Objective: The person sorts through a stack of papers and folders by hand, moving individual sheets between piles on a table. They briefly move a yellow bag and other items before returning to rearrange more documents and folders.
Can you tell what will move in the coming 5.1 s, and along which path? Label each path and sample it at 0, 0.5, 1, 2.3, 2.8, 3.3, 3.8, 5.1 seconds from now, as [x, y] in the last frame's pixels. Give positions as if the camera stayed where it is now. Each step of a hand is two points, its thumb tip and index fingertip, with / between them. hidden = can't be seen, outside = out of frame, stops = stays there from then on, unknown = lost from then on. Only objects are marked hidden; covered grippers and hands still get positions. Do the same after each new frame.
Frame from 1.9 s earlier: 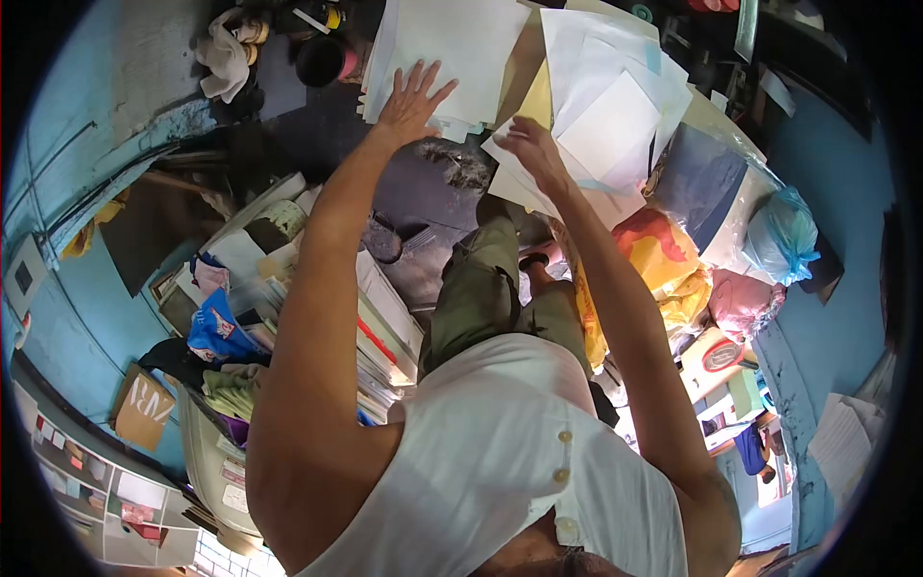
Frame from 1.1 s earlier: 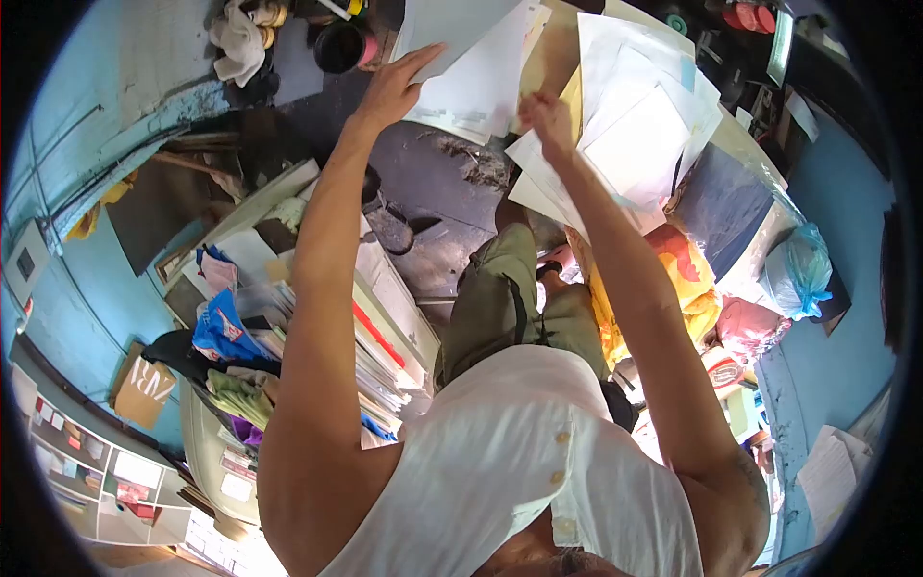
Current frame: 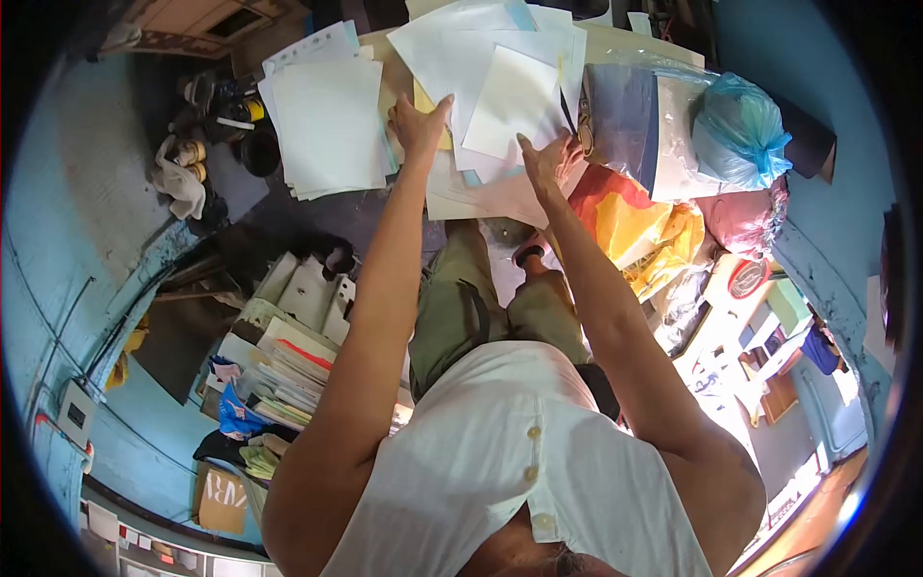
small white card: [511, 102] [501, 102] [510, 94] [468, 96] [461, 95] [463, 100] [462, 96] [440, 113]
large white sheet with blue edging: [461, 72] [470, 53] [478, 55] [507, 78] [586, 226] [640, 248] [659, 261] [659, 261]
black photo collage with bundled papers: hidden hidden hidden [500, 84] [500, 84] [500, 84] [500, 84] [476, 111]
yellow paper sheet: [430, 108] [430, 108] [430, 108] [430, 108] [430, 108] [430, 108] [430, 108] [539, 97]
left hand: [442, 105]/[407, 90] [447, 97]/[419, 76] [505, 143]/[484, 82] [465, 139]/[422, 99] [443, 126]/[420, 108] [455, 150]/[424, 137] [443, 100]/[404, 92] [425, 104]/[412, 96]
right hand: [520, 142]/[564, 128] [511, 141]/[530, 132] [543, 137]/[565, 137] [525, 164]/[534, 151] [631, 288]/[631, 281] [631, 268]/[646, 271] [653, 248]/[679, 232] [538, 110]/[532, 132]

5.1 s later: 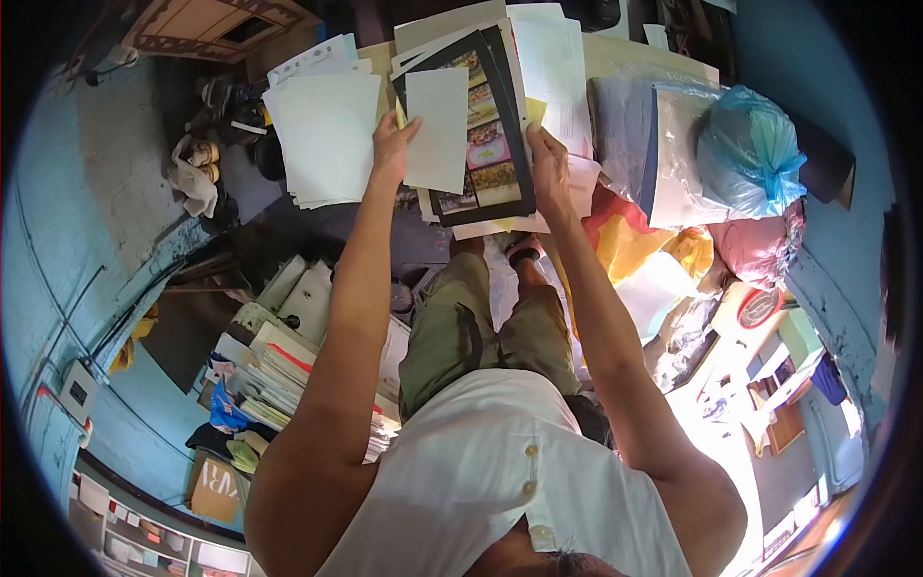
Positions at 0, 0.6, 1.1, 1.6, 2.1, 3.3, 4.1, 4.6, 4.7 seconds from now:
small white card: [436, 128] [442, 127] [401, 120] [387, 128] [364, 119] [332, 142] stops
black photo collage with bundled papers: [470, 127] [480, 128] [442, 117] [423, 126] [391, 121] [360, 118] stops
yellow paper sheet: [534, 113] [553, 120] [556, 138] [517, 149] [504, 152] [501, 109] [507, 102] [476, 222] [473, 223]
gray cardboard sheet: [447, 22] [451, 35] [518, 66] [515, 53] [500, 26] hidden hidden hidden hidden
large white paper sheet: hidden hidden hidden hidden hidden [457, 44] [500, 93] stops
left hand: [420, 119]/[409, 110] [423, 125]/[411, 112] [378, 124]/[366, 118] [363, 125]/[356, 117] [328, 127]/[323, 119] [425, 89]/[409, 88] [447, 154]/[410, 133] [428, 164]/[421, 160] [424, 170]/[420, 168]
right hand: [530, 127]/[524, 151] [550, 125]/[537, 128] [574, 134]/[574, 130] [519, 94]/[576, 92] [501, 71]/[507, 69] [517, 170]/[527, 141] [556, 124]/[565, 125] [504, 259]/[504, 250] [503, 264]/[503, 254]

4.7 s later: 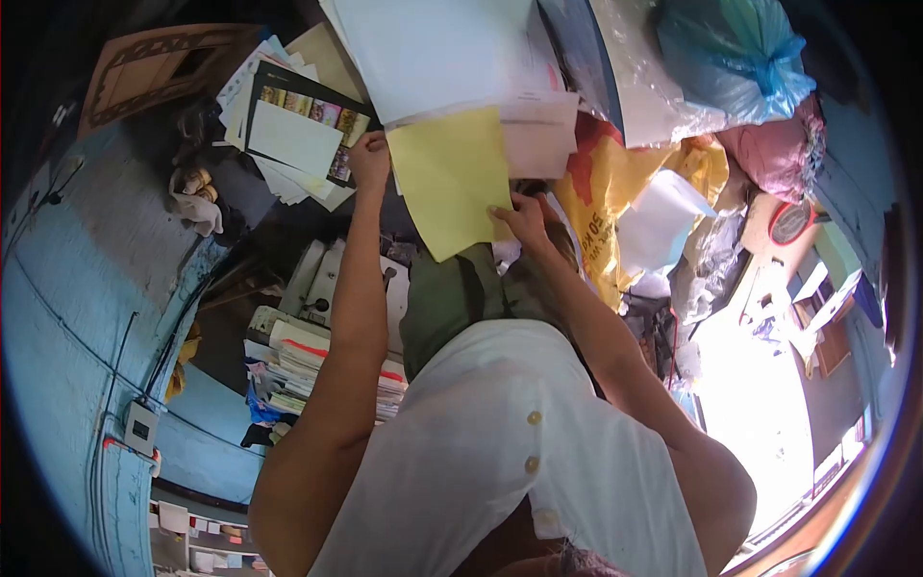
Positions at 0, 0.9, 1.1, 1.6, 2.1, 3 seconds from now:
yellow paper sheet: [453, 176] [482, 139] [481, 120] [452, 65] [414, 96] [390, 52]
white printed form: [519, 137] [337, 158] [326, 148] [301, 147] stops
large white paper sheet: [430, 50] [430, 50] [430, 50] [395, 4] [361, 29] [323, 139]
left hand: [386, 138]/[383, 136] [260, 162]/[259, 159] [253, 133]/[249, 127] [390, 83]/[360, 72] [346, 98]/[341, 103] [320, 188]/[318, 189]
right hand: [492, 212]/[492, 200] [534, 186]/[534, 171] [532, 159]/[538, 148] [489, 76]/[504, 69] [469, 122]/[475, 111] [426, 66]/[477, 49]

